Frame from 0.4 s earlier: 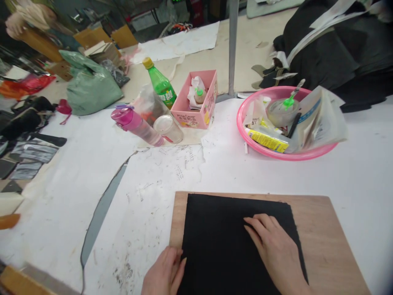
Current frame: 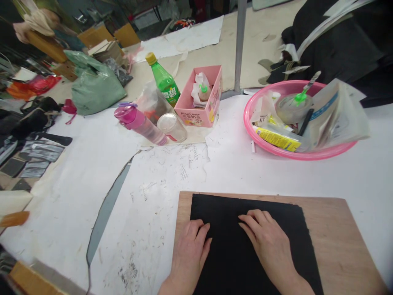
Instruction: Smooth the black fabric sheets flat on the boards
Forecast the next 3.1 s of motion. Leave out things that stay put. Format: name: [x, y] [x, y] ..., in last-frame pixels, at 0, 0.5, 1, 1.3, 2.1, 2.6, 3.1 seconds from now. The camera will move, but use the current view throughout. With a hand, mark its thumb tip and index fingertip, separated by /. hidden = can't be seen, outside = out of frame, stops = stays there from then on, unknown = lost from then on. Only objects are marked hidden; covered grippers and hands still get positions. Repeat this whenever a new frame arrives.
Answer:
black fabric sheet: [243, 254] [243, 254] [242, 254] [241, 254] [241, 257] [241, 260] [243, 263]
left hand: [206, 238]/[210, 226] [206, 238]/[211, 226] [207, 237]/[210, 226] [206, 237]/[210, 226] [205, 237]/[210, 223] [213, 223]/[210, 221] [204, 224]/[201, 215]
right hand: [245, 223]/[242, 219] [243, 221]/[241, 218] [244, 221]/[243, 224] [242, 221]/[240, 218] [241, 227]/[237, 228] [243, 227]/[238, 228] [260, 226]/[261, 220]

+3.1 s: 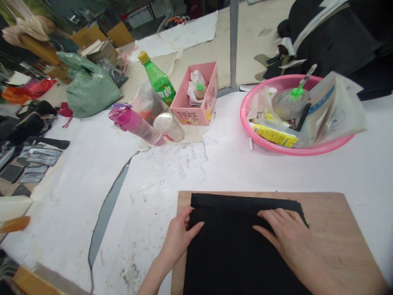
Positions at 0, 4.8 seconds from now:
black fabric sheet: [243, 261] outside
left hand: [202, 223]/[200, 214] outside
right hand: [258, 223]/[260, 217] outside

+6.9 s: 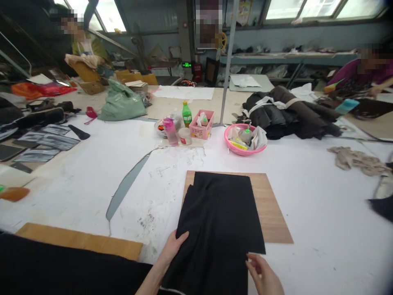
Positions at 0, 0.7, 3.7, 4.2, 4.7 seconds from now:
black fabric sheet: [212, 242] [213, 235] hidden outside outside
right hand: [248, 256]/[248, 251] [241, 214]/[241, 209] outside outside outside

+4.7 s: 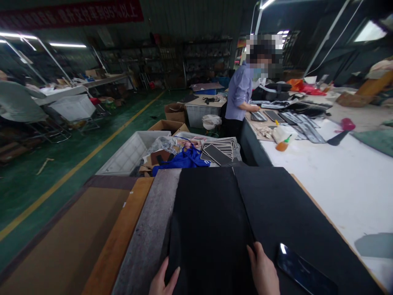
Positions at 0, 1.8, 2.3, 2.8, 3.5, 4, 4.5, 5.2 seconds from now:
black fabric sheet: [210, 238] [210, 234] [210, 230] [210, 225] [210, 225] [210, 225] [208, 222] [206, 222]

